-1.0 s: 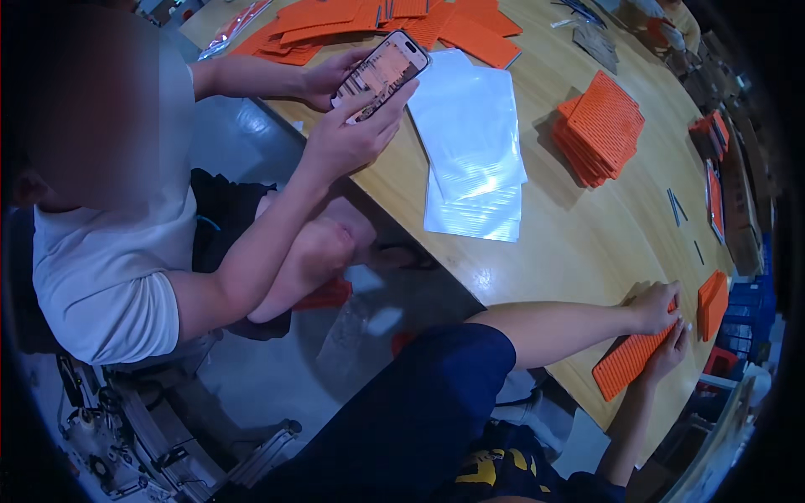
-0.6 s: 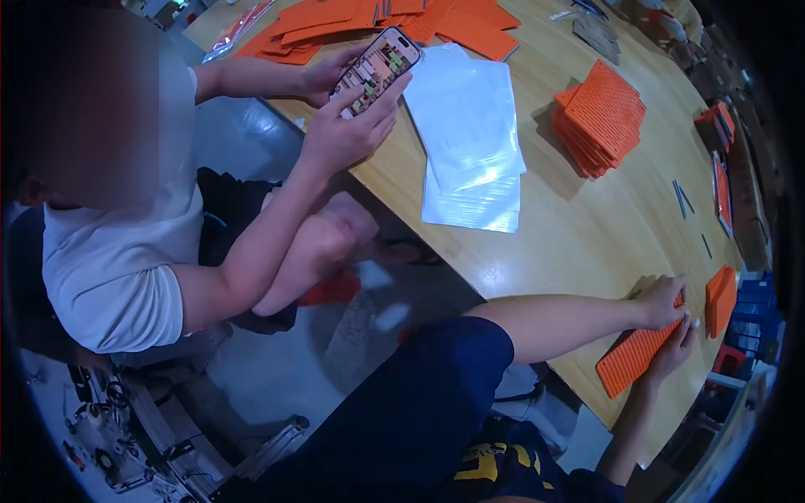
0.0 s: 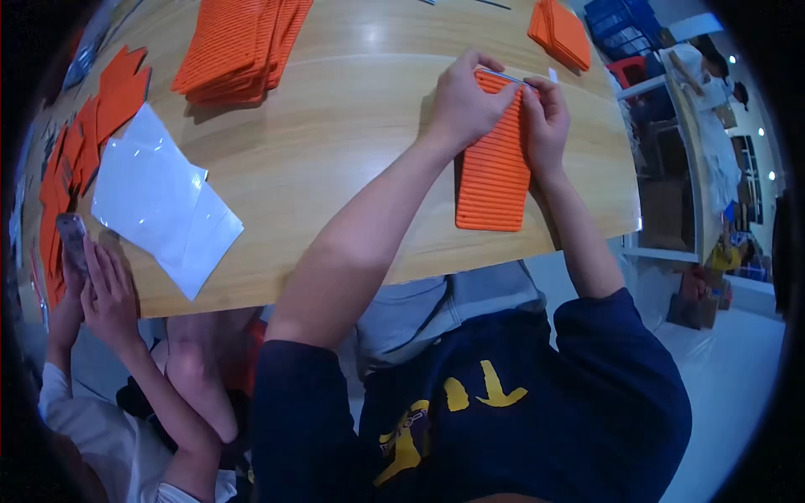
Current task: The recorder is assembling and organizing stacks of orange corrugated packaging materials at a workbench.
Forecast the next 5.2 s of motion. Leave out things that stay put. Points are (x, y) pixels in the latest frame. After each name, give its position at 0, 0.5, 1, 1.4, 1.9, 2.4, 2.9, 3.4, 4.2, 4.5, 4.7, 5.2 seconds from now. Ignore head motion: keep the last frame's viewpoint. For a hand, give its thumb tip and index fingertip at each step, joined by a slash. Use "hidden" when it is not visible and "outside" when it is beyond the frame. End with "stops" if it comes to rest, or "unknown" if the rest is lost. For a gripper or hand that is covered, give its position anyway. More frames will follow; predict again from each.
orange ribbed sheet: (494, 157) (495, 160) (487, 159) (500, 165) (506, 165) (513, 159) (519, 158) (521, 159) (507, 119) (518, 112) (522, 107) (478, 21)
left hand: (510, 91)/(493, 76) (508, 95)/(497, 81) (505, 90)/(489, 79) (514, 90)/(502, 82) (516, 88)/(505, 83) (519, 82)/(510, 77) (530, 85)/(519, 79) (528, 84)/(518, 81) (501, 58)/(474, 33) (521, 73)/(484, 34) (526, 76)/(489, 33) outside
right hand: (525, 92)/(523, 81) (523, 96)/(526, 86) (516, 94)/(521, 88) (533, 90)/(530, 86) (538, 90)/(531, 88) (552, 86)/(544, 79) (555, 83)/(549, 78) (558, 85)/(550, 81) (540, 108)/(539, 85) (554, 104)/(550, 85) (558, 101)/(554, 85) (525, 11)/outside

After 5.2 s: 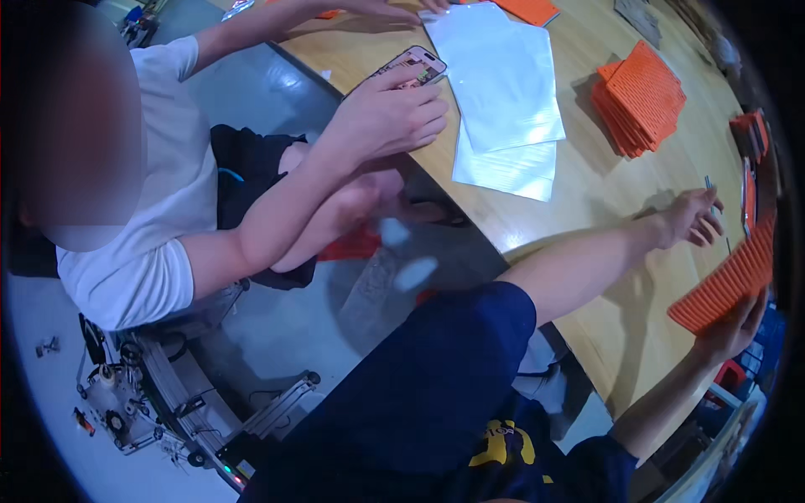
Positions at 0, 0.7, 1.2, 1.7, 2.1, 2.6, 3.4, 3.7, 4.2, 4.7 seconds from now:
orange ribbed sheet: (733, 279) (699, 221) (672, 153) (688, 134) (661, 93) (649, 94) stops
left hand: (715, 201)/(719, 215) (700, 239)/(699, 246) (675, 216)/(678, 230) (676, 274)/(671, 269) (680, 268)/(675, 267) (678, 271)/(674, 262) (671, 249)/(673, 246) (668, 246)/(678, 241) (670, 247)/(679, 241) (672, 252)/(681, 246)
right hand: (744, 292)/(756, 275) (718, 242)/(711, 222) (697, 179)/(699, 155) (712, 158)/(714, 140) (676, 112)/(677, 104) (666, 116)/(674, 102) (608, 370)/(659, 320) (631, 351)/(671, 309) (730, 314)/(752, 318) (739, 316)/(743, 337)

